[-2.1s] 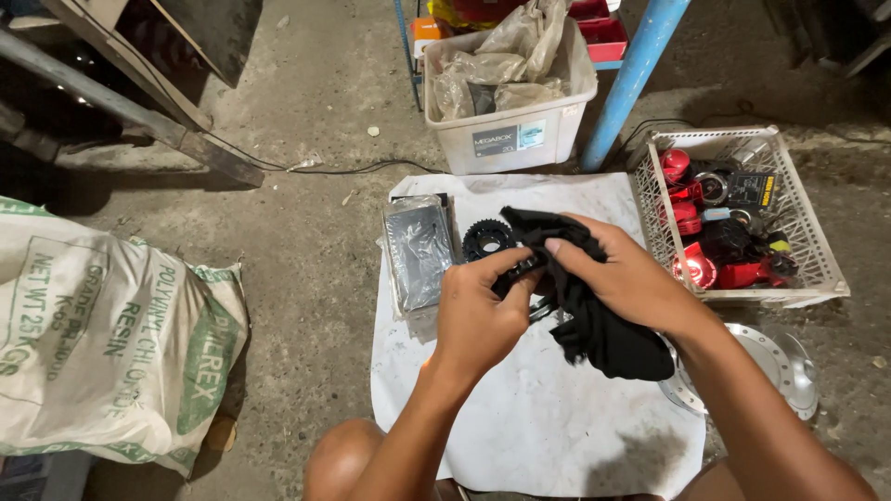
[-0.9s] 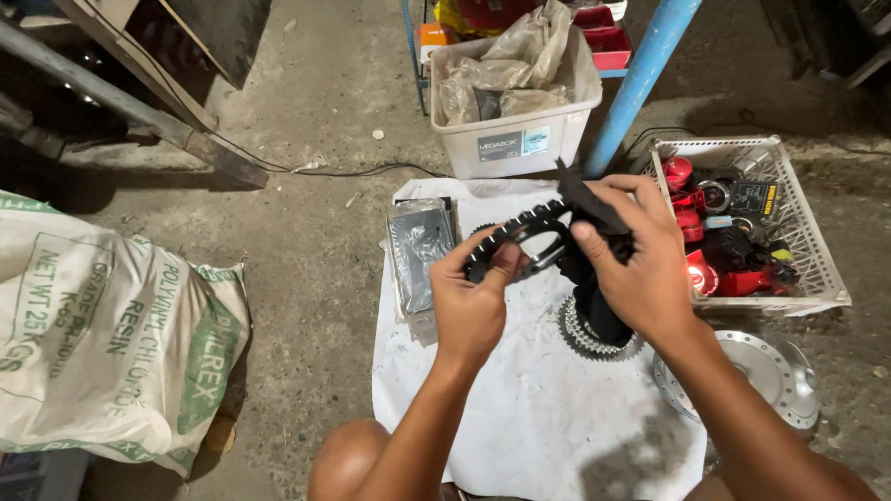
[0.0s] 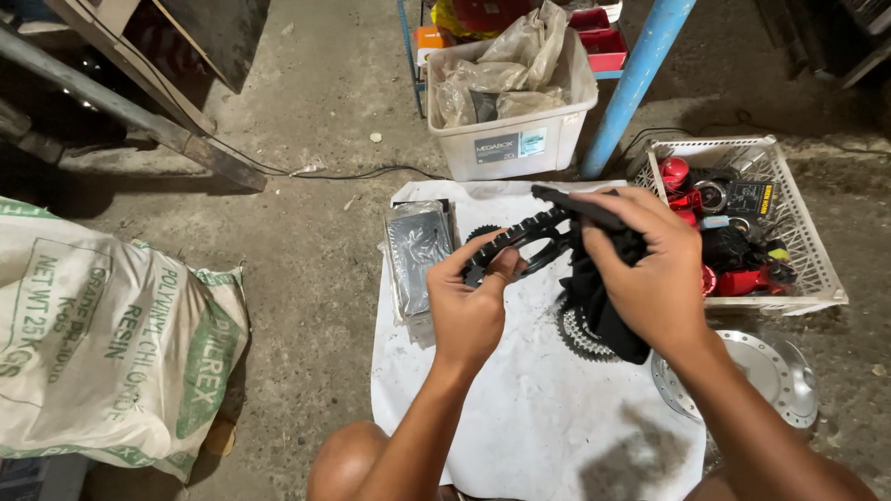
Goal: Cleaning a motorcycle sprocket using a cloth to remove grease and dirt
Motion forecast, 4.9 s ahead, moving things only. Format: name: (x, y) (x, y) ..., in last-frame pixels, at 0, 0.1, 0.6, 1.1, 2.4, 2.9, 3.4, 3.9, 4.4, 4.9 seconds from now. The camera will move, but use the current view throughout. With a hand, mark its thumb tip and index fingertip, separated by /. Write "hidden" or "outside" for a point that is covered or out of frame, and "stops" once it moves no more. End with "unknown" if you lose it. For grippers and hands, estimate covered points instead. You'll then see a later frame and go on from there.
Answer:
black cloth: (599, 276) (596, 276) (592, 274) (595, 282) (594, 281) (591, 290) (609, 292) (577, 257) (589, 268) (591, 270)
left hand: (513, 253)/(518, 237) (512, 251)/(515, 235) (515, 252)/(521, 239) (517, 253)/(521, 237) (517, 254)/(520, 236) (508, 250)/(510, 234) (499, 243)/(504, 225) (535, 258)/(533, 242) (530, 261)/(537, 246) (531, 265)/(545, 258)
right hand: (586, 222)/(575, 196) (576, 219)/(571, 197) (572, 218)/(574, 208) (586, 225)/(573, 208) (581, 224)/(565, 195) (569, 228)/(556, 202) (595, 229)/(574, 200) (553, 241)/(550, 198) (558, 235)/(567, 222) (566, 232)/(568, 217)

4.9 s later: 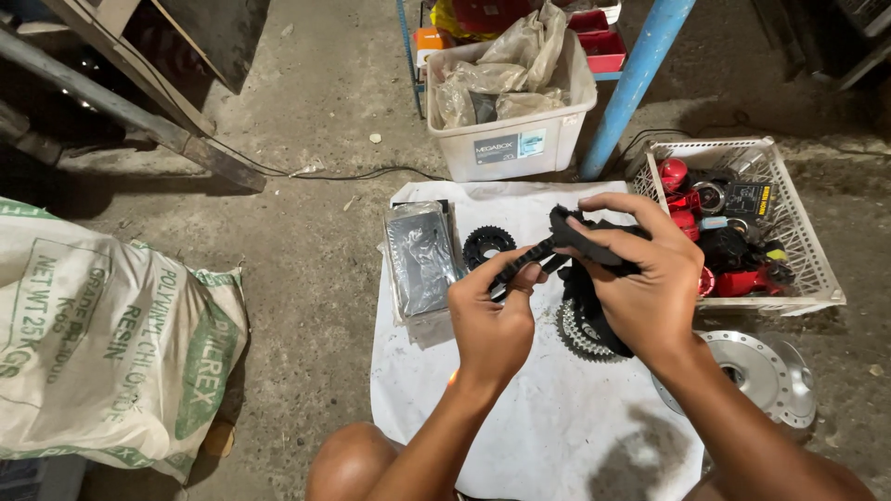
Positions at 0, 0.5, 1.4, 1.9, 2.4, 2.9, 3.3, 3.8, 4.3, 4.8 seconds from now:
large black motorcycle sprocket: (536, 259) (537, 252) (532, 249) (486, 276) (549, 286) (516, 248) (512, 295) (529, 273) (523, 265) (515, 252)
black cloth: (590, 271) (599, 286) (644, 255) (563, 248) (655, 204) (594, 227) (558, 250) (585, 268) (725, 170) (560, 274)
left hand: (530, 266)/(544, 259) (526, 262)/(535, 248) (503, 242)/(516, 226) (522, 258)/(526, 267) (505, 244)/(544, 256) (483, 242)/(519, 263) (478, 245)/(513, 255) (504, 257)/(533, 267) (445, 242)/(489, 242) (463, 245)/(504, 244)
right hand: (566, 233)/(568, 219) (609, 211)/(590, 228) (674, 180)/(667, 169) (560, 264)/(583, 213) (718, 168)/(728, 215) (548, 273)/(624, 158) (533, 289)/(557, 201) (562, 272)/(580, 269) (803, 167)/(758, 168) (564, 240)/(569, 229)

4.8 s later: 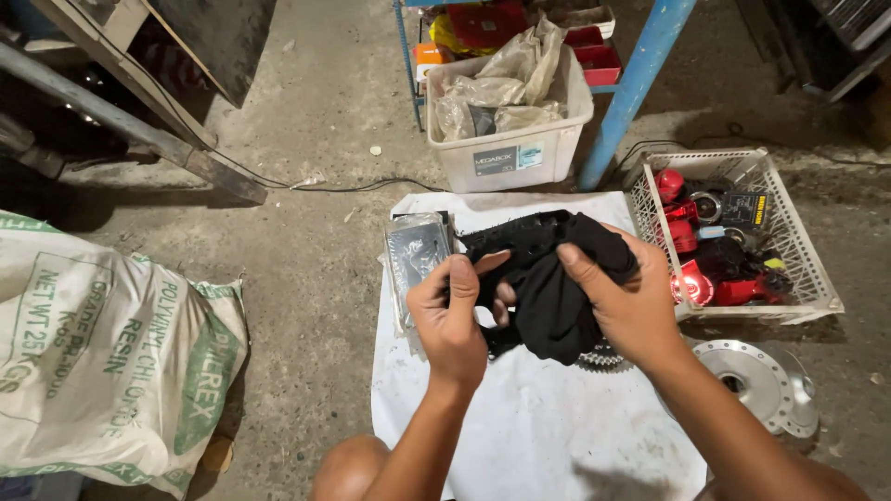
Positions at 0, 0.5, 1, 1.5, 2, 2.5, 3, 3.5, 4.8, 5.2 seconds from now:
large black motorcycle sprocket: (515, 264) (522, 273) (514, 259) (490, 250) (519, 269) (514, 274) (508, 275) (517, 285) (559, 316) (557, 356)
black cloth: (560, 285) (661, 206) (568, 283) (542, 285) (574, 285) (574, 296) (564, 299) (568, 292) (667, 206) (592, 284)
left hand: (464, 258)/(504, 256) (434, 266)/(482, 255) (446, 265)/(492, 252) (409, 263)/(457, 247) (462, 246)/(487, 262) (439, 247)/(468, 259) (439, 244)/(468, 263) (482, 251)/(499, 273) (553, 276)/(565, 301) (591, 336)/(603, 346)
right hand: (563, 252)/(568, 241) (605, 242)/(615, 221) (602, 234)/(597, 271) (531, 251)/(545, 267) (578, 238)/(593, 275) (577, 233)/(573, 253) (579, 246)/(571, 271) (544, 255)/(563, 236) (746, 187)/(680, 154) (583, 283)/(587, 262)

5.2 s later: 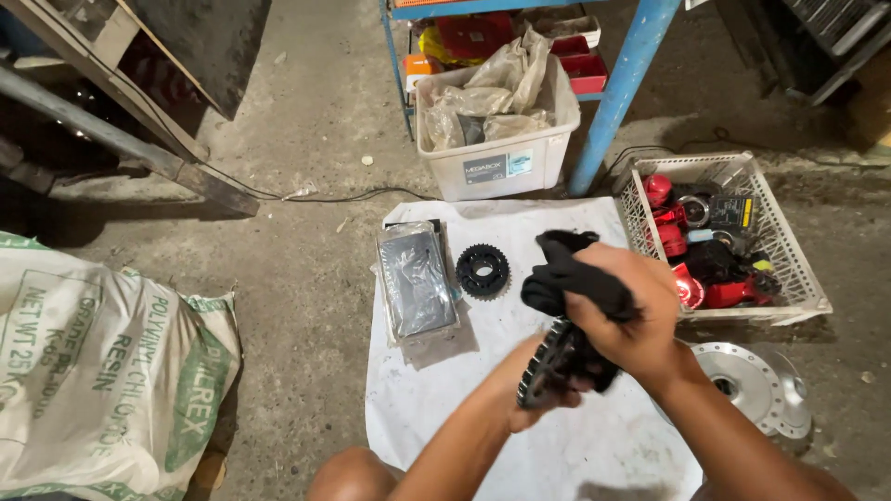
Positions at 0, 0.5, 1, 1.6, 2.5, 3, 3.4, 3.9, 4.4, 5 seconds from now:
large black motorcycle sprocket: (548, 362) (579, 329) (607, 365) (568, 339) (491, 289) (519, 275) (460, 265) (541, 315) (474, 268) (486, 278)
black cloth: (578, 289) (647, 213) (705, 216) (509, 281) (557, 235) (514, 303) (480, 335) (554, 265) (488, 293) (527, 281)
left hand: (581, 341)/(594, 351) (538, 277)/(625, 303) (575, 323)/(631, 340) (504, 284)/(557, 272) (432, 256)/(507, 233) (480, 266)/(517, 279) (453, 259)/(495, 246) (496, 271)/(556, 262) (449, 267)/(504, 243) (437, 259)/(491, 226)
right hand: (569, 289)/(573, 268) (675, 186)/(666, 194) (814, 203)/(785, 207) (496, 318)/(513, 234) (555, 255)/(561, 211) (486, 323)/(500, 285) (523, 370)/(501, 335) (549, 258)/(571, 211) (473, 348)/(480, 305) (525, 298)/(522, 270)

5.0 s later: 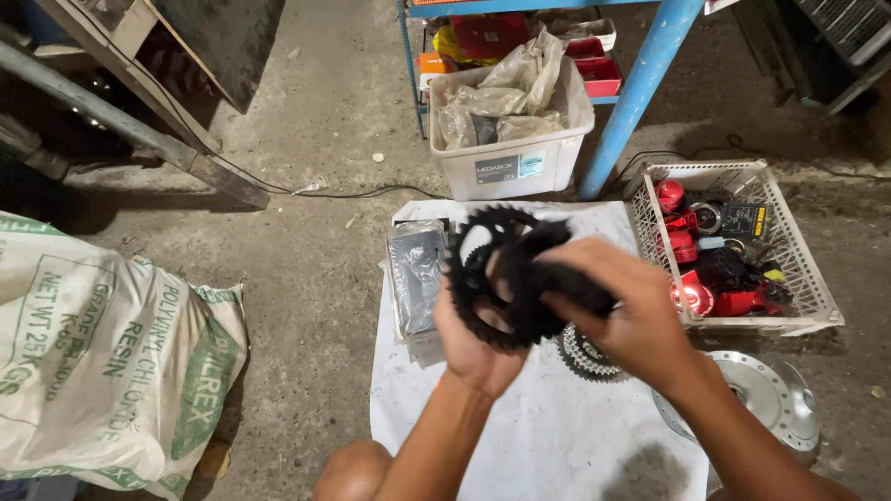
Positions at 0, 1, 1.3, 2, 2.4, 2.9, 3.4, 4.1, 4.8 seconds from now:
large black motorcycle sprocket: (504, 276) (526, 298) (541, 296) (495, 275) (545, 280) (528, 286) (515, 279) (515, 240) (479, 255)
black cloth: (547, 278) (554, 249) (593, 222) (552, 267) (526, 294) (590, 236) (530, 279) (568, 247) (542, 253)
left hand: (455, 254)/(510, 223) (475, 255)/(538, 243) (483, 254)/(563, 242) (436, 249)/(505, 218) (486, 258)/(553, 247) (467, 249)/(546, 239) (465, 249)/(516, 234) (514, 234)/(475, 247) (495, 232)/(447, 228)
right hand: (545, 296)/(542, 268) (558, 266)/(549, 239) (598, 243)/(603, 198) (554, 301)/(529, 264) (526, 330)/(520, 293) (597, 254)/(596, 210) (538, 310)/(529, 274) (534, 253)/(562, 248) (527, 276)/(539, 279)

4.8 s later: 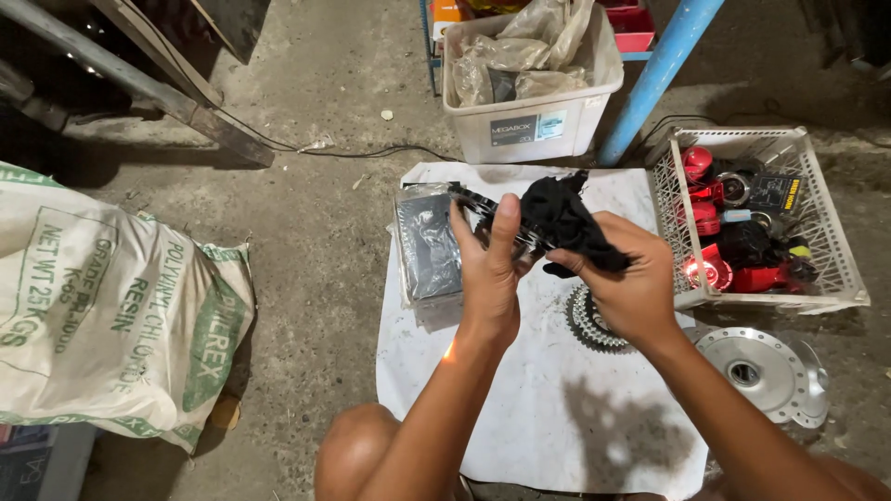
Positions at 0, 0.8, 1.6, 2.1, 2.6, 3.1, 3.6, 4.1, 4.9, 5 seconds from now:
large black motorcycle sprocket: (496, 223) (481, 234) (492, 237) (495, 243) (498, 240) (501, 240) (493, 238) (505, 239) (495, 240) (496, 236)
black cloth: (565, 223) (544, 230) (556, 229) (542, 221) (548, 225) (552, 223) (545, 222) (554, 229) stops
left hand: (516, 198)/(461, 192) (491, 200)/(442, 222) (513, 212)/(445, 226) (463, 204)/(452, 217) (478, 206)/(458, 222) (485, 202)/(455, 219) (456, 212)/(501, 200) (474, 213)/(493, 204) (445, 208)/(488, 214) (445, 207)/(488, 212)
right hand: (547, 247)/(560, 251) (580, 230)/(544, 216) (567, 259)/(565, 231) (561, 251)/(561, 207) (557, 260)/(559, 225) (567, 247)/(569, 222) (558, 264)/(562, 216) (570, 262)/(570, 229) (570, 258)/(565, 221) (566, 255)/(566, 222)

